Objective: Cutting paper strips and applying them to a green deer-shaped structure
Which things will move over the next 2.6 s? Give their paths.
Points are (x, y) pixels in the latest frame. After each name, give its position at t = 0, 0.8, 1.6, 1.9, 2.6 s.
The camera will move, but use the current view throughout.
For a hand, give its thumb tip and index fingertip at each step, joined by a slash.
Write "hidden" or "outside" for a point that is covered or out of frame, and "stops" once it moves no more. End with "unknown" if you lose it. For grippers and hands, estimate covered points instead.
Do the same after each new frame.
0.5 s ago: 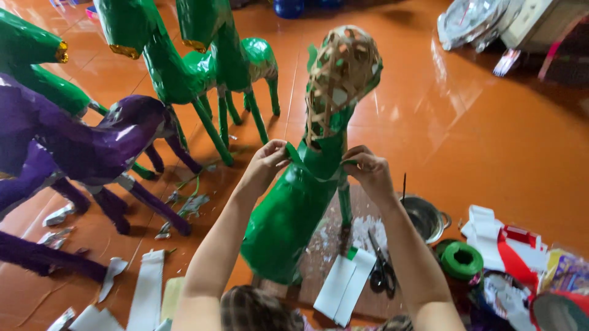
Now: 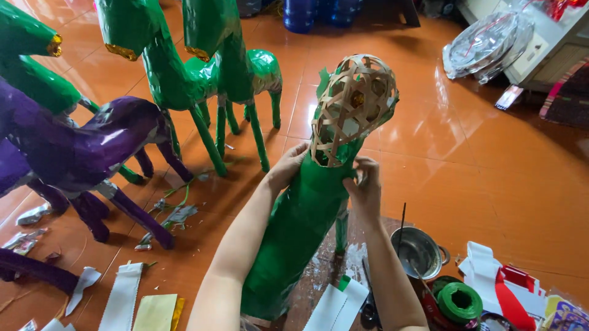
white-backed paper strip: (324, 311) (324, 311) (324, 311) (324, 311) (313, 301)
wooden-handled glue brush: (422, 281) (422, 281) (422, 281) (422, 281) (421, 265)
left hand: (314, 143)/(316, 150) (307, 134)/(314, 133) (286, 160)/(293, 161) (329, 305)/(332, 300) (307, 318)/(300, 313)
right hand: (346, 175)/(357, 170) (350, 186)/(363, 160) (355, 254)/(362, 239) (328, 325)/(326, 317) (423, 285)/(422, 286)

